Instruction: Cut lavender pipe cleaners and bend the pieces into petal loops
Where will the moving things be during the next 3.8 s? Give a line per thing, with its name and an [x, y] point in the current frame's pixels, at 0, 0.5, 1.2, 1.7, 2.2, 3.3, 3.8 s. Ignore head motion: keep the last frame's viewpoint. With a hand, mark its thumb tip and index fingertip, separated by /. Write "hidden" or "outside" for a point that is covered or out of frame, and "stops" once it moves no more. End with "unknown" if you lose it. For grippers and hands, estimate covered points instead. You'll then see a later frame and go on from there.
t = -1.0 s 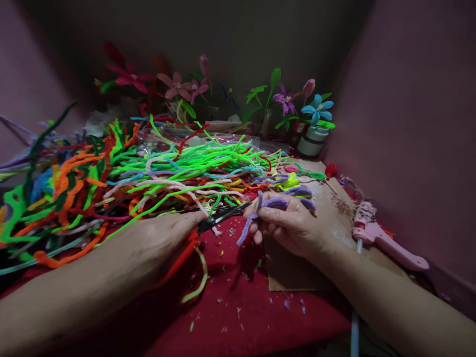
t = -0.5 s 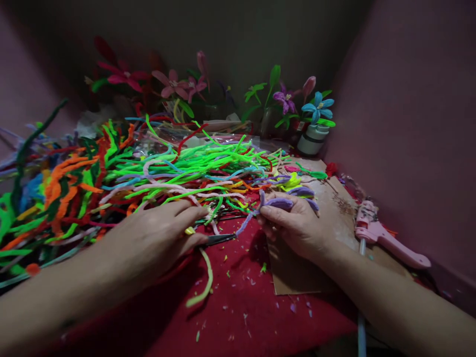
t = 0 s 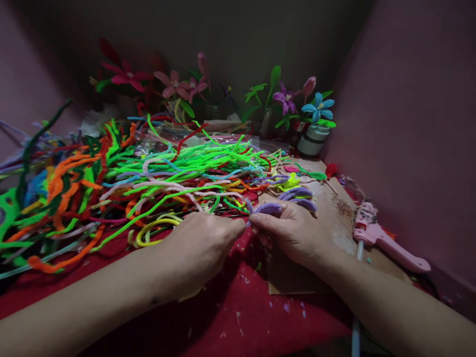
lavender pipe cleaner petal: [259, 209] [263, 207] [263, 209] [256, 218] [259, 215] [253, 224] [254, 220]
red-handled scissors: [168, 250] [149, 260] stops
left hand: [228, 235]/[229, 243] [240, 228]/[240, 237] [242, 229]/[242, 228] [244, 221]/[245, 227] [249, 241]/[256, 240] [244, 239]/[237, 248] [246, 238]/[238, 242]
right hand: [251, 214]/[261, 228] [254, 213]/[259, 226] [251, 216]/[258, 230] [248, 228]/[254, 240] [250, 224]/[256, 237] [248, 233]/[247, 238] [246, 230]/[248, 231]

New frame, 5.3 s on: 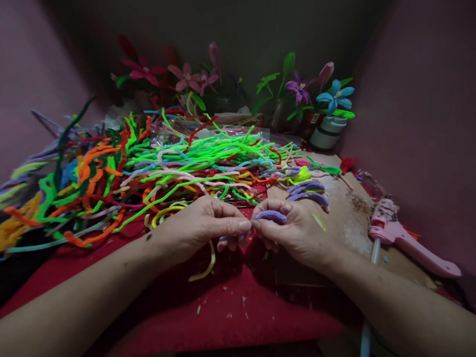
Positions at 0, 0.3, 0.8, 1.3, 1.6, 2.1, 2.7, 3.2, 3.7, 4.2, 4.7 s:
lavender pipe cleaner petal: [261, 215] [261, 211] [257, 204] [249, 220] [248, 219] [247, 210] [253, 223] [253, 218] stops
left hand: [253, 223]/[246, 243] [244, 230]/[242, 241] [260, 225]/[253, 230] [254, 214]/[252, 222] [259, 219]/[254, 225] [256, 219]/[246, 230] [259, 235]/[243, 248] [256, 228]/[246, 245] [252, 227]/[244, 245] [254, 225]/[243, 244] [253, 223]/[240, 243]
right hand: [253, 225]/[255, 227] [252, 219]/[255, 224] [253, 213]/[258, 225] [243, 236]/[254, 250] [244, 234]/[259, 248] [243, 232]/[249, 240] [254, 219]/[251, 224] [257, 220]/[251, 220] [253, 220]/[252, 214] [260, 224]/[249, 213] [257, 221]/[251, 206]

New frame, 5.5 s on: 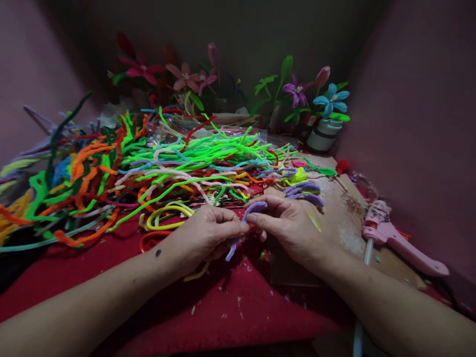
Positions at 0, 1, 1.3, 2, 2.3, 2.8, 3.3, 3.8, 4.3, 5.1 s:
lavender pipe cleaner petal: [246, 215] [247, 203] [246, 200] [306, 194] stops
second lavender pipe cleaner petal: hidden hidden hidden hidden hidden hidden hidden [295, 159] [301, 166] [300, 182]
left hand: [251, 226]/[234, 244] [241, 213]/[229, 222] [238, 208]/[227, 221] [310, 190]/[297, 197] [296, 196]/[288, 195] [279, 179]/[273, 176] [279, 173]/[272, 169] [284, 163]/[282, 165] [295, 172]/[291, 178] [291, 188]/[289, 188]
right hand: [248, 218]/[248, 214] [253, 209]/[246, 203] [256, 204]/[252, 209] [237, 272]/[243, 272] [236, 270]/[242, 268] [238, 267]/[242, 266] [239, 266]/[239, 264] [239, 265]/[239, 263] [239, 265]/[240, 264] [238, 267]/[242, 266]

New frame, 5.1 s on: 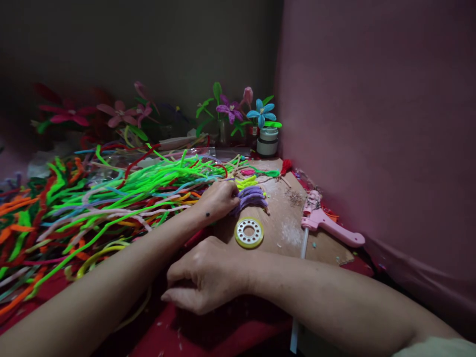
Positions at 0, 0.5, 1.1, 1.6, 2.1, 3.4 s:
left hand: [237, 199]/[238, 199] [238, 201]/[234, 206] [240, 198]/[231, 204] [184, 195]/[184, 206] [129, 217]/[134, 227] [162, 234]/[162, 242]
right hand: [164, 301]/[176, 297] [164, 300]/[174, 296] [165, 300]/[176, 297] [175, 242]/[181, 253] [221, 167]/[223, 170] [193, 260]/[192, 268]

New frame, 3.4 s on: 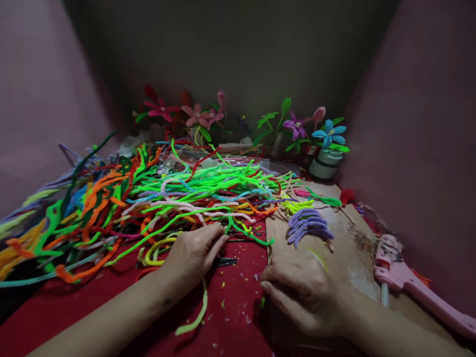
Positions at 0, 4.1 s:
left hand: [225, 238]/[222, 245] [201, 212]/[202, 203]
right hand: [270, 284]/[265, 291] [406, 289]/[357, 293]

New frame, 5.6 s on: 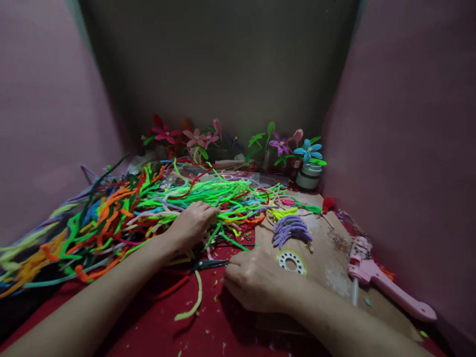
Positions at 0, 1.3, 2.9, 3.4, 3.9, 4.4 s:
pink hot glue gun: [378, 278] [378, 278] [378, 278] [366, 266] [344, 248] [346, 271]
left hand: [214, 218]/[220, 216] [201, 204]/[206, 204] [201, 201]/[201, 201] [200, 203]/[201, 202] [194, 195]/[198, 194] [192, 209]/[200, 206]
right hand: [230, 278]/[236, 282] [226, 286]/[234, 290] [332, 311]/[308, 283] [378, 278]/[364, 254] [350, 251]/[338, 238] [230, 238]/[223, 233]

